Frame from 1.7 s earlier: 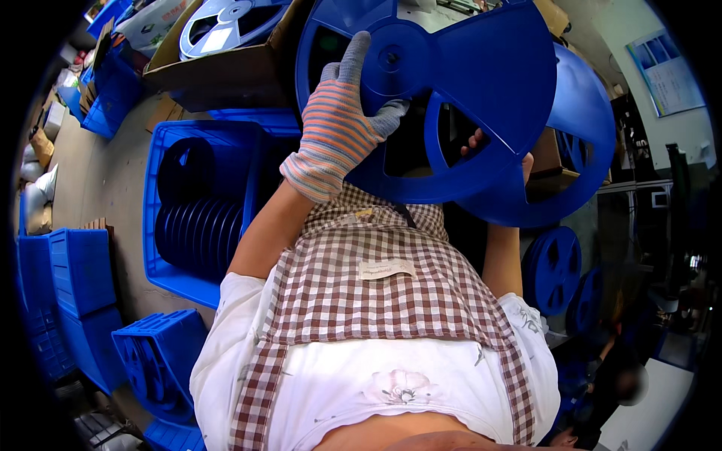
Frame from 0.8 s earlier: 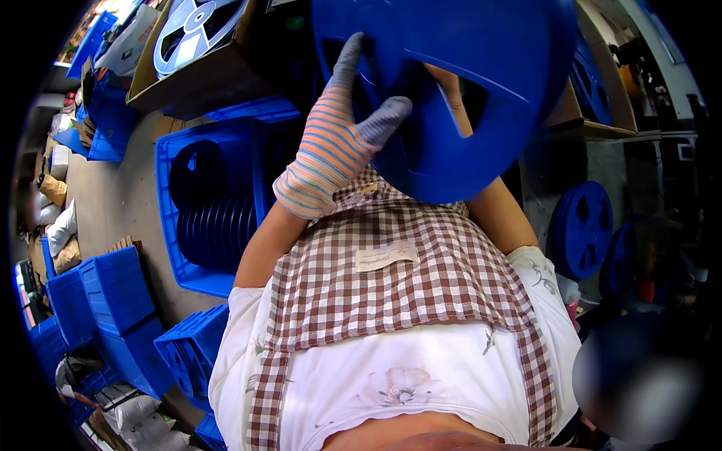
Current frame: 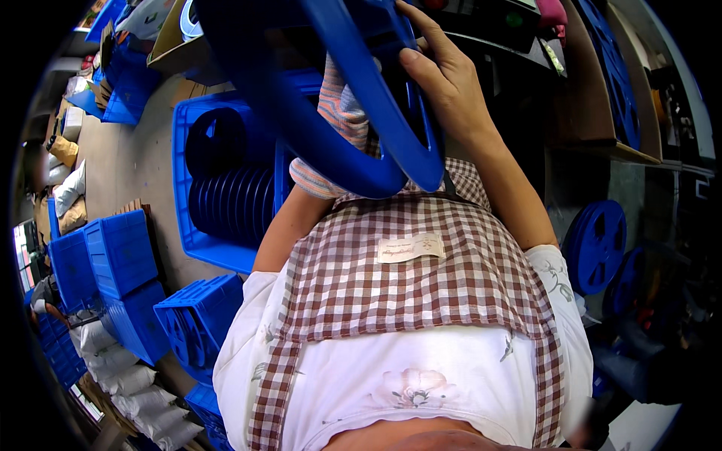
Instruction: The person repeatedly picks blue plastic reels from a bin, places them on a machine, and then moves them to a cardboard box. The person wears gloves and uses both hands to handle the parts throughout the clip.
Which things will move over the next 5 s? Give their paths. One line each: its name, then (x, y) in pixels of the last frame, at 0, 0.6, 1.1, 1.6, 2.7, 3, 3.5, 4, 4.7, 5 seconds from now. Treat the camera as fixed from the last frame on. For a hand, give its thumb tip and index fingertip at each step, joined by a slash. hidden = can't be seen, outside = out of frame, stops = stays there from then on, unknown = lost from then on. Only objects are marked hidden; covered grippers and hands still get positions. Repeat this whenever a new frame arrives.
blue plastic reel half: (293, 62) (337, 43) outside outside outside outside outside outside (130, 174) (204, 158)
blue plastic reel half: (378, 56) (416, 36) outside outside outside outside outside outside (124, 167) (199, 154)
left hand: (356, 71)/(349, 42) (366, 65)/(357, 36) outside outside (303, 0)/outside (271, 7)/(263, 1) outside outside (118, 167)/(118, 156) (169, 172)/(169, 161)
right hand: (400, 54)/(405, 6) (409, 54)/(414, 5) outside outside (553, 55)/(568, 40) (563, 79)/(572, 65) (537, 56)/(537, 37) (543, 111)/(547, 95) (502, 95)/(502, 78) (467, 75)/(462, 57)

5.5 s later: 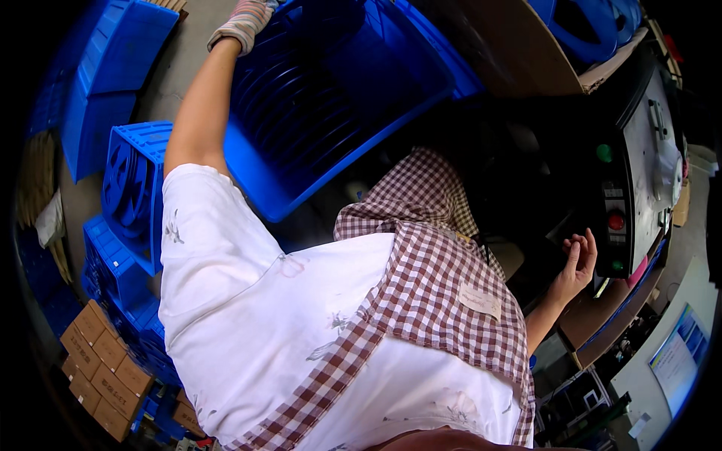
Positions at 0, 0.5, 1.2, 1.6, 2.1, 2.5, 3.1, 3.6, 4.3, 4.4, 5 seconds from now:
blue plastic reel half: (310, 23) (325, 18) hidden hidden hidden hidden hidden hidden hidden hidden hidden
blue plastic reel half: (310, 16) (331, 10) hidden hidden hidden hidden hidden hidden hidden hidden hidden
blue plastic reel half: outside outside hidden hidden (592, 190) (615, 254) hidden hidden hidden hidden (562, 224)
blue plastic reel half: hidden hidden (656, 309) (641, 285) (646, 270) (643, 359) (617, 298) (575, 240) (580, 232) (582, 237) (590, 257)
right hand: (575, 239)/(586, 226) (573, 239)/(583, 226) (621, 338)/(630, 334) (632, 285)/(639, 289) (638, 274)/(640, 276) (632, 378)/(645, 354) (526, 309)/(573, 281) (553, 290)/(608, 254) (586, 264)/(608, 220) (587, 265)/(607, 221) (587, 269)/(603, 215)

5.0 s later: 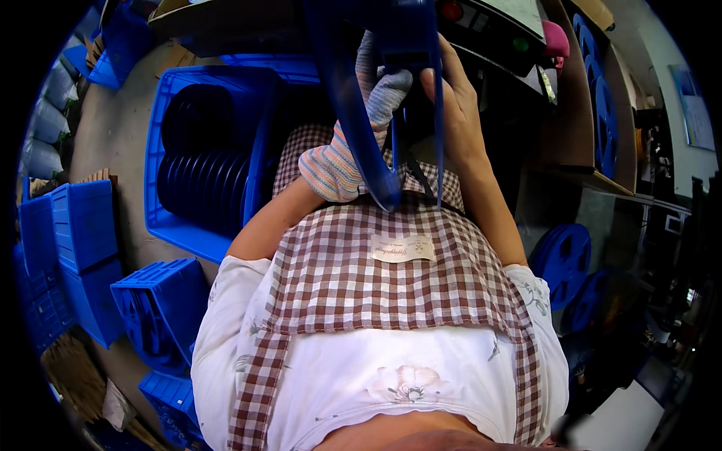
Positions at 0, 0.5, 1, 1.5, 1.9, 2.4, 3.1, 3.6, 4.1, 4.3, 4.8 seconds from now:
blue plastic reel half: (350, 73) (350, 49) outside outside outside outside outside outside (202, 20) (129, 157) (195, 109)
blue plastic reel half: (426, 68) (383, 29) outside outside outside outside outside outside (206, 6) (121, 150) (191, 104)
blue plastic reel half: hidden hidden hidden hidden (641, 160) (641, 160) (640, 140) (638, 196) (630, 163) (631, 119) (621, 99)
right hand: (420, 74)/(428, 37) (436, 67)/(464, 7) unknown

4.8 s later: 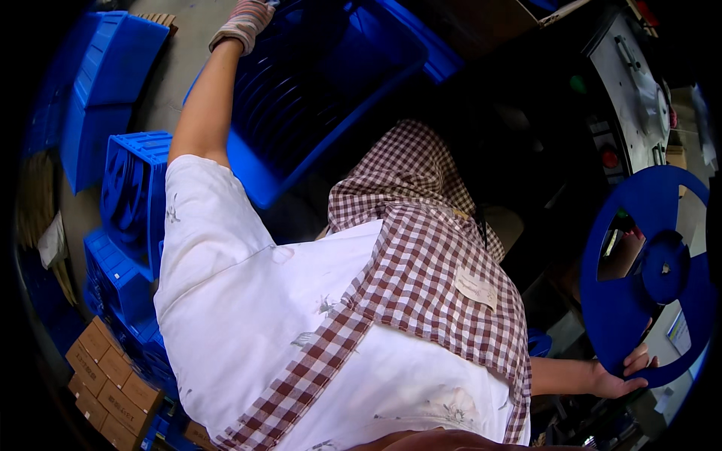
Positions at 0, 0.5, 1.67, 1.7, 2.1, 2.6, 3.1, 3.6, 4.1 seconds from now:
blue plastic reel half: (660, 271) (647, 258) (608, 232) (610, 238) (591, 301) (632, 338) (672, 292) (663, 320) (670, 319)
blue plastic reel half: hidden hidden hidden hidden outside hidden (628, 88) (616, 152) (653, 243)
left hand: (270, 2)/outside outside (602, 190)/(644, 114) (612, 137)/(640, 79) unknown
right hand: (648, 377)/(656, 356) (646, 372)/(654, 342) (581, 264)/(566, 215) (590, 274)/(575, 226) (574, 338)/(581, 283) (604, 359)/(616, 307) (651, 254)/(676, 194) (652, 258)/(678, 213) (647, 250)/(673, 208)

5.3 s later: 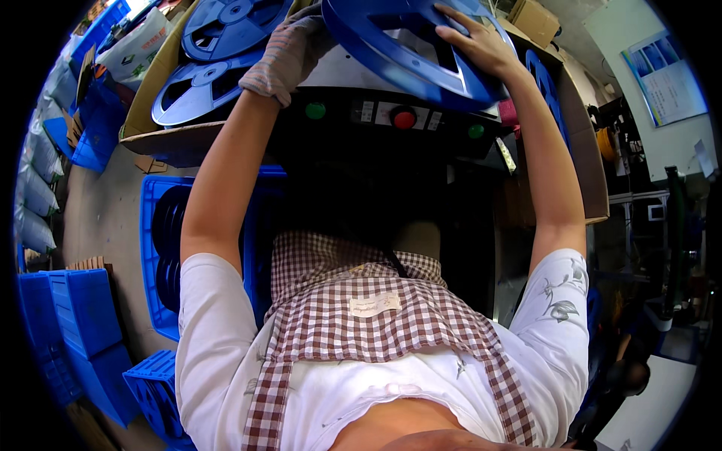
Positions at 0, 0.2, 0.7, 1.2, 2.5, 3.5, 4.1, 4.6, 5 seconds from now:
blue plastic reel half: (420, 28) (410, 16) (413, 17) (409, 15) (409, 15) (148, 270) (195, 228) (188, 225) hidden
blue plastic reel half: (408, 50) (404, 34) (408, 33) (406, 31) (406, 31) (160, 275) (199, 234) (191, 232) hidden
blue plastic reel half: hidden hidden hidden (564, 157) (559, 160) (609, 218) (590, 185) (575, 176) (576, 189)
left hand: (321, 20)/(338, 4) (324, 15)/(341, 1) (320, 32)/(320, 19) (308, 113)/(283, 78) (353, 62)/(367, 27) (111, 261)/(107, 244) (165, 234)/(161, 225) (171, 233)/(167, 224) (212, 79)/(194, 66)
right hand: (439, 34)/(445, 11) (424, 14)/outside (438, 14)/outside (475, 131)/(496, 110) (564, 170)/(577, 170) (601, 241)/(588, 206) (596, 208)/(573, 172) (571, 211)/(546, 173) (568, 231)/(544, 188)

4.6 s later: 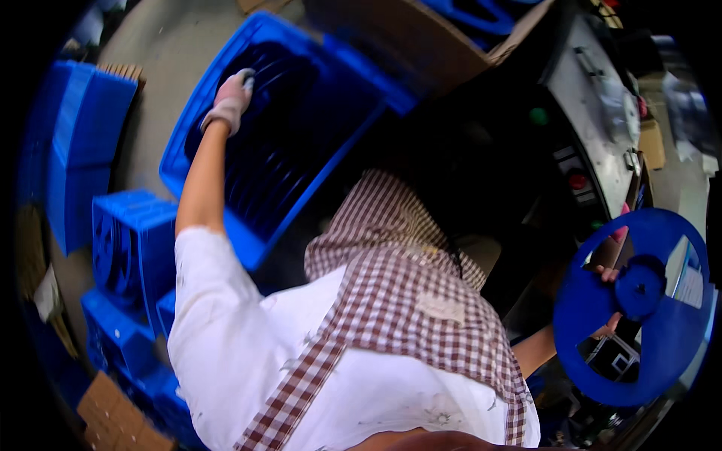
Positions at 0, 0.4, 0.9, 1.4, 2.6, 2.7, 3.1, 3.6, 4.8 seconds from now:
blue plastic reel half: (637, 295) (633, 304) (622, 306) (537, 215) (551, 188) (569, 207) (535, 198) (553, 205) (564, 210)
blue plastic reel half: hidden outside outside (534, 190) (474, 115) (463, 117) (464, 125) (473, 130) (471, 124)
left hand: (252, 75)/(254, 64) outside outside (520, 137)/(564, 179) (507, 165)/(516, 129) (498, 153)/(505, 114) (492, 156)/(497, 114) (494, 162)/(499, 120) (495, 157)/(499, 114)
right hand: (617, 316)/(619, 278) (610, 328)/(614, 287) (599, 333)/(605, 290) (545, 192)/(510, 157) (538, 179)/(554, 140) (544, 179)/(556, 138) (533, 184)/(544, 138) (536, 189)/(541, 138) (544, 189)/(558, 146)

